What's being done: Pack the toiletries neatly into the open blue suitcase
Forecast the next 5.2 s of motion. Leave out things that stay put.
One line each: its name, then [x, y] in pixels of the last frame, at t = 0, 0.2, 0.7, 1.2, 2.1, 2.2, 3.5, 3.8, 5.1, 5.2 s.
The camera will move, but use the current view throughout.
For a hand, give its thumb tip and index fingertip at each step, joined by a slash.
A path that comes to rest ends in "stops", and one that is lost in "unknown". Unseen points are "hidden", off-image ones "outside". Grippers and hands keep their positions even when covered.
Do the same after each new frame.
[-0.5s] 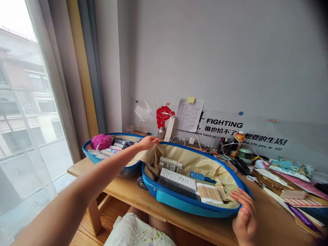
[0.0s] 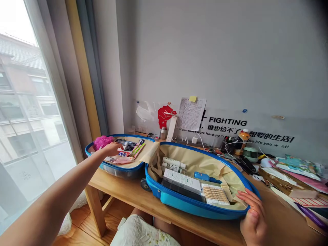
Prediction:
toothpaste tube: [122, 154] [122, 154] [124, 153] [122, 153] [177, 140] [186, 142] [208, 172] [206, 171] [201, 170] [201, 170]
left hand: [117, 152]/[123, 150] [119, 155]/[126, 151] [120, 156]/[124, 152] [119, 155]/[123, 152] [172, 138]/[172, 137] [181, 142]/[180, 140] [201, 170]/[202, 166] [197, 167]/[200, 167] [134, 154]/[134, 152] [136, 155]/[132, 154]

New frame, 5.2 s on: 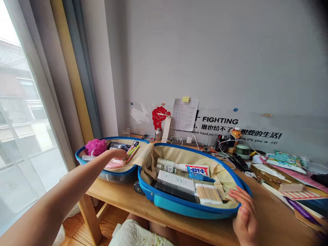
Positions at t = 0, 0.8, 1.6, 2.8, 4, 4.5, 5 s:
left hand: [130, 157]/[127, 157] [126, 158]/[123, 158] [122, 154]/[120, 156] [122, 150]/[118, 152] [124, 163]/[121, 164] unknown

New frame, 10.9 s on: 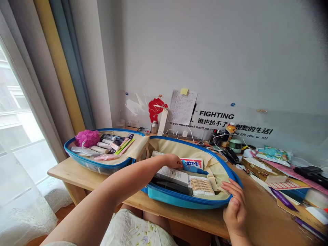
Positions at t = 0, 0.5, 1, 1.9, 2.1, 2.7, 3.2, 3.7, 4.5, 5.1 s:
small white and pink box: [115, 146] [115, 146] [115, 146] [115, 146] [115, 146] [115, 146] [115, 146] [115, 146] [115, 147] [155, 136]
left hand: [181, 167]/[182, 169] [178, 170]/[180, 170] [178, 155]/[182, 151] [182, 158]/[184, 157] [184, 161]/[184, 161] [180, 170]/[183, 170] [183, 167]/[183, 167] [185, 148]/[186, 150] [113, 150]/[118, 145] [154, 139]/[154, 135]

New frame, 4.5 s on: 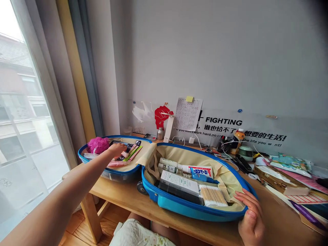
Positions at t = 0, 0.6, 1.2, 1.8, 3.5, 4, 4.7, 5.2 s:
small white and pink box: [124, 153] [162, 143] [173, 157] [173, 159] stops
left hand: [121, 156]/[125, 152] [161, 146]/[160, 142] [169, 159]/[172, 156] [169, 157]/[171, 158] [114, 163]/[119, 156] unknown

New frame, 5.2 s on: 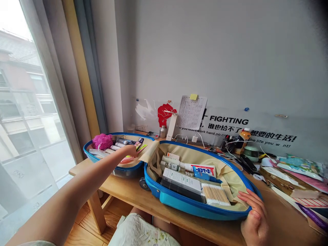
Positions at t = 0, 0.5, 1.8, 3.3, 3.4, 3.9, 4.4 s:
green packaged toothbrush: [140, 149] [165, 145] [183, 179] stops
pink packaged toothbrush: [133, 148] [133, 148] [133, 148] [134, 145] [137, 139] [182, 181] [180, 182]
left hand: [137, 157]/[135, 156] [159, 149]/[159, 147] [168, 155]/[168, 153] [138, 146]/[135, 145] [140, 141]/[138, 140] [171, 179]/[174, 175] [170, 182]/[173, 177]

